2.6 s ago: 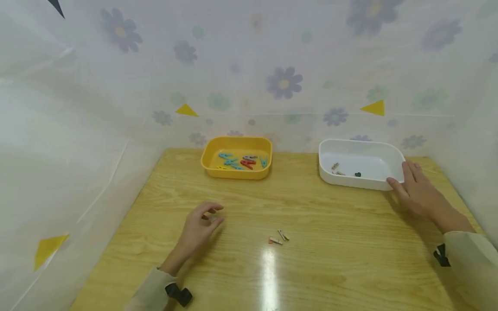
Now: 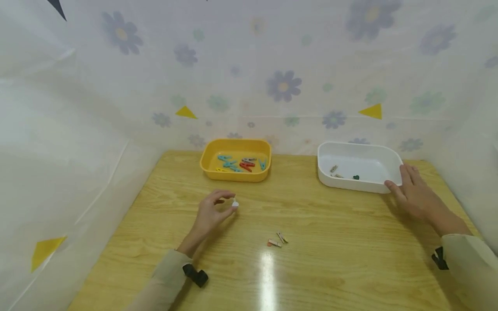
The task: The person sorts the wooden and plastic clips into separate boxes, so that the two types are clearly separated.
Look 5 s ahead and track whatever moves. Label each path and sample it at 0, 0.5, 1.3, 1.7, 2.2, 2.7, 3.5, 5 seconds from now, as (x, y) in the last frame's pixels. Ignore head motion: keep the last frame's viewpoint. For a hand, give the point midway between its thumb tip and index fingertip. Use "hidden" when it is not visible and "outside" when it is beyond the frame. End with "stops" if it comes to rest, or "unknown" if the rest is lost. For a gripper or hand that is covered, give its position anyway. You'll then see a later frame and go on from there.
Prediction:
wooden clip with white decoration: (235, 204) (249, 199) (282, 183) (297, 174) (310, 170) (325, 166) (343, 162) hidden
left hand: (238, 202) (252, 198) (286, 181) (302, 172) (313, 168) (329, 166) (349, 163) (359, 160)

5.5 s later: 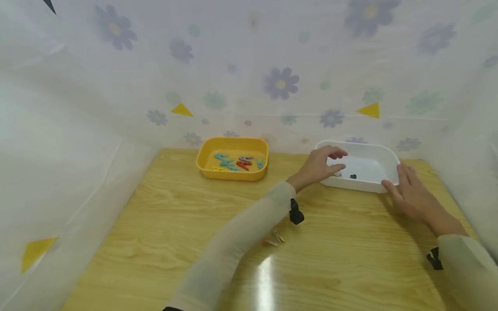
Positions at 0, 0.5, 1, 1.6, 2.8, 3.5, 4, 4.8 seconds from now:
wooden clip with yellow decoration: (279, 237) (279, 237) (279, 237) (279, 237) (279, 237) (280, 236) (281, 230) (289, 210)
left hand: (348, 161) (325, 171) (304, 187) (284, 209) (279, 231) (280, 234) (280, 228) (288, 210)

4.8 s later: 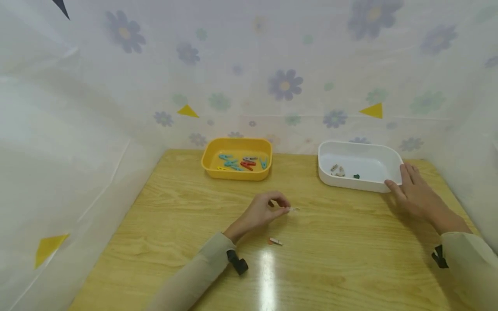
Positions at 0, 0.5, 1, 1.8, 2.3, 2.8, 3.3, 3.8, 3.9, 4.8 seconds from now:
wooden clip with yellow decoration: (293, 209) (308, 196) (320, 183) (338, 166) (347, 163) (353, 163) (357, 163) (352, 166) stops
left hand: (292, 209) (306, 195) (319, 183) (336, 167) (344, 164) (350, 163) (355, 163) (357, 161) (357, 161) (337, 173)

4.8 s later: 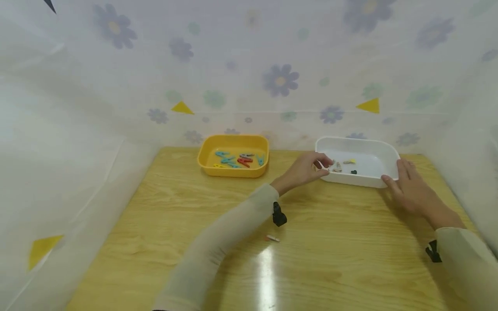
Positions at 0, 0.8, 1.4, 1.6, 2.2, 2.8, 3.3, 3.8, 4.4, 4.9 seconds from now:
wooden clip with orange decoration: (272, 238) (272, 238) (272, 238) (272, 238) (272, 238) (277, 228) (282, 218) (299, 205) (319, 180) (336, 167)
left hand: (334, 170) (296, 194) (274, 225) (273, 232) (273, 236) (277, 228) (284, 218) (299, 204) (319, 181) (336, 167)

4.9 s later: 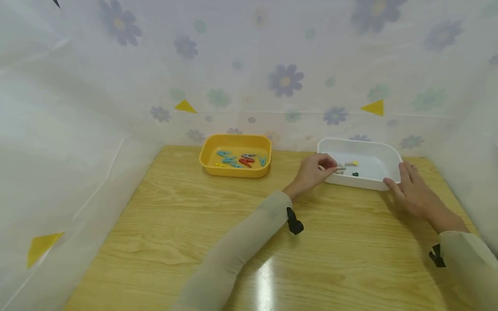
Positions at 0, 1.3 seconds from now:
wooden clip with orange decoration: (340, 168) (357, 163)
left hand: (339, 168) (357, 161)

